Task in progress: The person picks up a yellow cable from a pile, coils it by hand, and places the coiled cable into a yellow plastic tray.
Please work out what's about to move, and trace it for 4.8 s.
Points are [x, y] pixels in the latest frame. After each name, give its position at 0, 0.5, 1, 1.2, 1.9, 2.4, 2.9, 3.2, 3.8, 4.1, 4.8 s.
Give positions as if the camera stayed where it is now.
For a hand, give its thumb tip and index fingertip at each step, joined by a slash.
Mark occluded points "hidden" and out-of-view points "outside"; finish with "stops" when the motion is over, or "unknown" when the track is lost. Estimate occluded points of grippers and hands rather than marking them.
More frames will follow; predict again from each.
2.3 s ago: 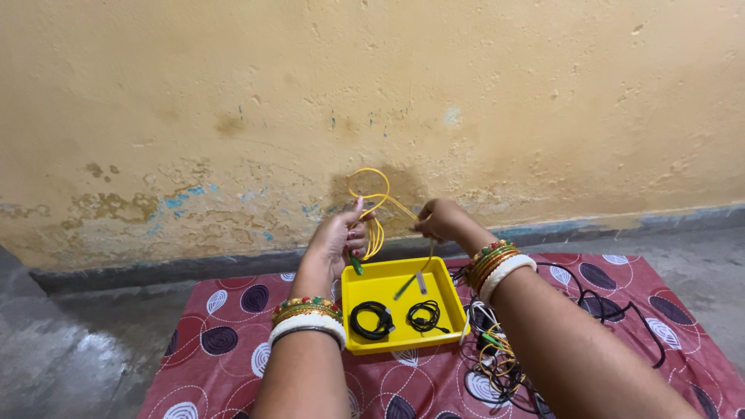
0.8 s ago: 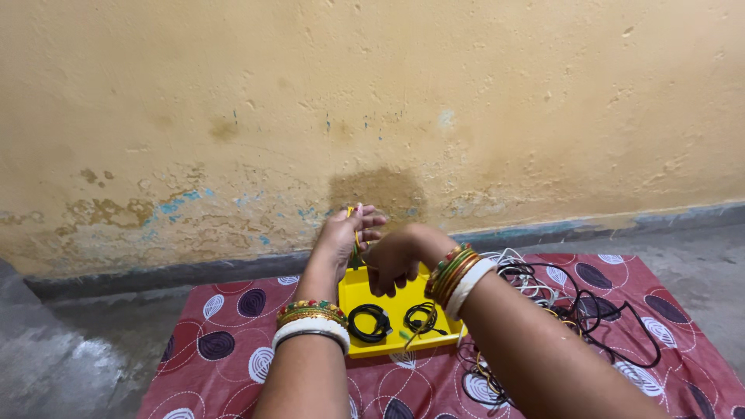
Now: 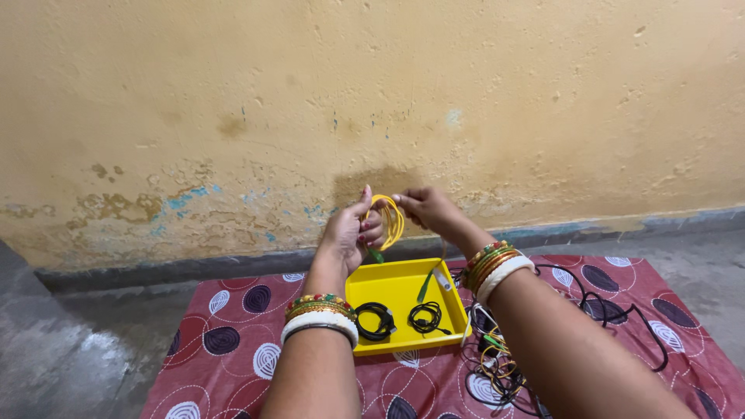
yellow cable with green connectors: [385, 221] [363, 214] [363, 228] [360, 235] [376, 238] [388, 243] [388, 232] [388, 233] [385, 231] [385, 228] [384, 240]
left hand: [364, 188]/[384, 206] [374, 205]/[381, 213] [369, 213]/[378, 220] [352, 200]/[368, 205] [373, 212]/[389, 224] [380, 210]/[385, 225] [368, 197]/[374, 216] [366, 198]/[373, 218] [369, 202]/[376, 214] [369, 200]/[375, 212] [372, 213]/[372, 221]
right hand: [394, 198]/[394, 210] [383, 285]/[382, 284] [413, 244]/[392, 233] [423, 251]/[408, 254] [388, 212]/[387, 208] [393, 215]/[392, 206] [390, 203]/[380, 217] [384, 220]/[372, 224] [382, 211]/[383, 221] [386, 207]/[380, 216] [385, 240]/[383, 221]

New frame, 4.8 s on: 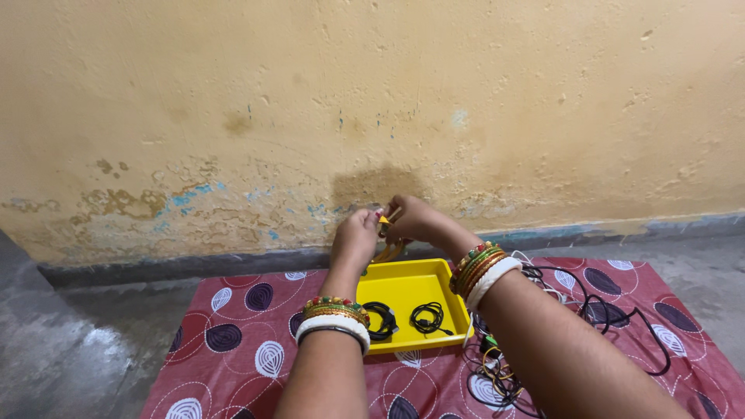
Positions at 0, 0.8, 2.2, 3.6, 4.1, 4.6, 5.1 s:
yellow cable with green connectors: [388, 239] [372, 233] [378, 237] stops
left hand: [376, 211]/[376, 219] [357, 203]/[361, 218] [367, 208]/[369, 223] [372, 216]/[378, 224] [366, 212]/[371, 222] [364, 215]/[369, 221] [370, 217]/[373, 222]
right hand: [389, 238]/[387, 219] [395, 239]/[388, 240] [383, 234]/[379, 232] [387, 242]/[382, 227] [385, 251]/[382, 241] [390, 246]/[381, 229] [387, 237]/[382, 227]

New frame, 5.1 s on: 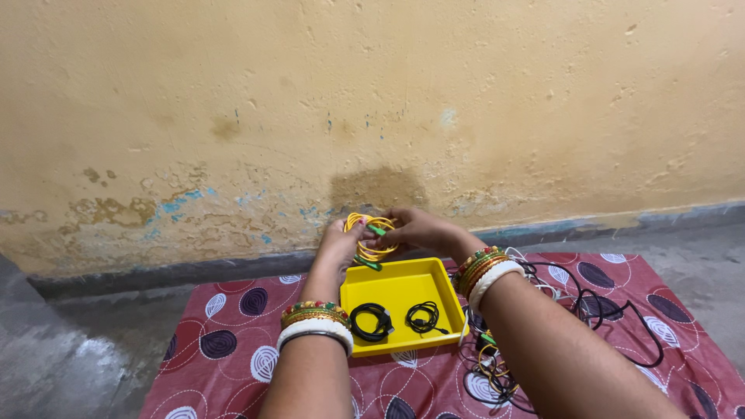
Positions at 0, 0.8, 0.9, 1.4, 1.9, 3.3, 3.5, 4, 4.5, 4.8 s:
left hand: [363, 219]/[366, 223] [360, 229]/[364, 217] [360, 228]/[364, 217] [353, 233]/[361, 235] [351, 237]/[355, 225] [358, 235]/[355, 222] [356, 235]/[352, 217] [360, 235]/[369, 223] [369, 233]/[379, 225] [375, 236]/[383, 227]
right hand: [380, 239]/[375, 228] [380, 228]/[379, 217] [378, 229]/[381, 218] [365, 223]/[374, 220] [380, 237]/[384, 230] [369, 237]/[372, 234] [371, 227]/[371, 229] [400, 231]/[401, 226] [411, 235]/[392, 227] [398, 250]/[397, 235]

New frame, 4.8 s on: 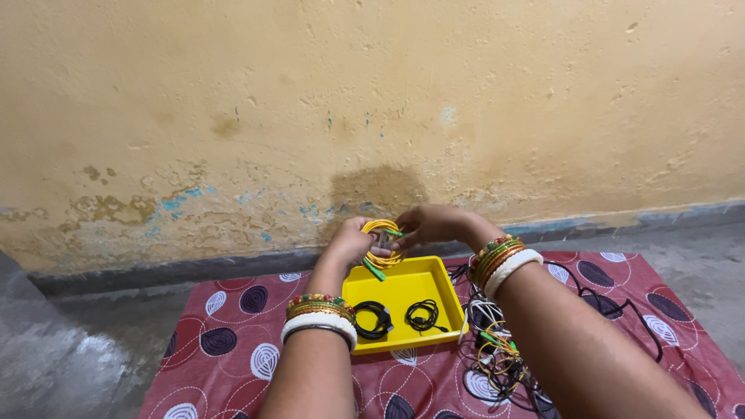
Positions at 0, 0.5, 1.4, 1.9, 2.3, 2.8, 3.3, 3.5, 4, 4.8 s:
yellow cable with green connectors: [383, 243] [387, 228] [378, 227] [386, 232] [388, 233] [382, 235] [376, 236] stops
left hand: [375, 234]/[383, 226] [373, 215]/[370, 234] [374, 229]/[367, 238] [375, 241]/[368, 247] [371, 236]/[367, 246] [374, 220]/[379, 224] [373, 236]/[359, 237] [371, 239]/[363, 239] [366, 231]/[364, 231] [360, 224]/[358, 234]
right hand: [398, 248]/[397, 234] [398, 229]/[403, 236] [390, 228]/[393, 231] [398, 231]/[399, 229] [399, 235]/[403, 231] [397, 239]/[400, 233] [390, 234]/[393, 231] stops

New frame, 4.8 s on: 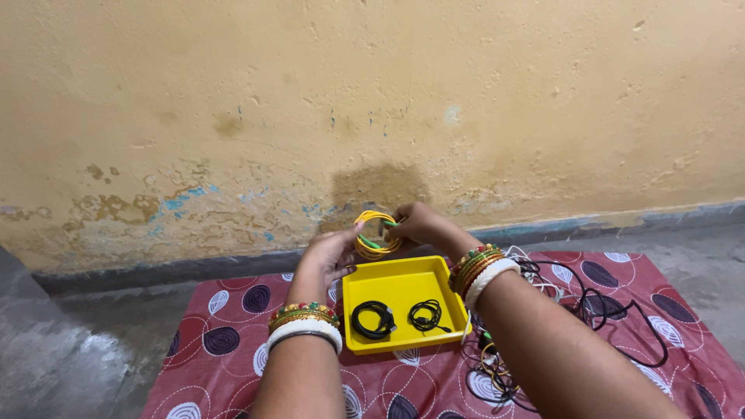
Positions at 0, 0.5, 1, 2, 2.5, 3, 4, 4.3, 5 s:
yellow cable with green connectors: [377, 234] [376, 238] [383, 249] [390, 252] [407, 267] [408, 287] [401, 309] [402, 308] [396, 307]
left hand: [362, 224]/[360, 235] [355, 231]/[361, 236] [369, 245]/[370, 241] [372, 246]/[379, 253] [387, 261]/[392, 264] [389, 291]/[390, 286] [395, 304]/[402, 305] [398, 300]/[403, 300] [435, 293]/[438, 295]
right hand: [389, 234]/[391, 231] [389, 216]/[387, 236] [397, 237]/[390, 239] [398, 241]/[403, 246] [416, 254]/[421, 255] [417, 277]/[422, 280] [410, 307]/[410, 303] [413, 303]/[415, 301] [448, 298]/[449, 298]

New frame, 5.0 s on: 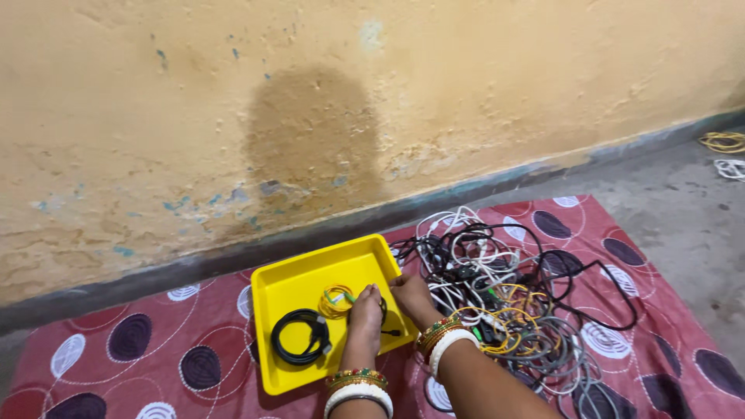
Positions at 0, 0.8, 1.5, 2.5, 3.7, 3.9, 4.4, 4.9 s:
yellow cable with green connectors: [503, 319] [503, 319] [503, 308] [547, 298] [283, 243] [269, 305] [165, 354] [188, 352]
left hand: [375, 286]/[379, 284] [445, 293]/[449, 291] [437, 290]/[442, 292] [488, 299]/[468, 254] [171, 181]/[181, 172] [238, 237]/[241, 221] [179, 243]/[199, 232] [191, 254]/[211, 243]
right hand: [392, 288]/[392, 286] [460, 308]/[459, 307] [453, 330]/[461, 327] [499, 239]/[516, 262] [388, 149]/[380, 159] [311, 193]/[317, 204] [261, 255]/[273, 256] [250, 290]/[253, 266]

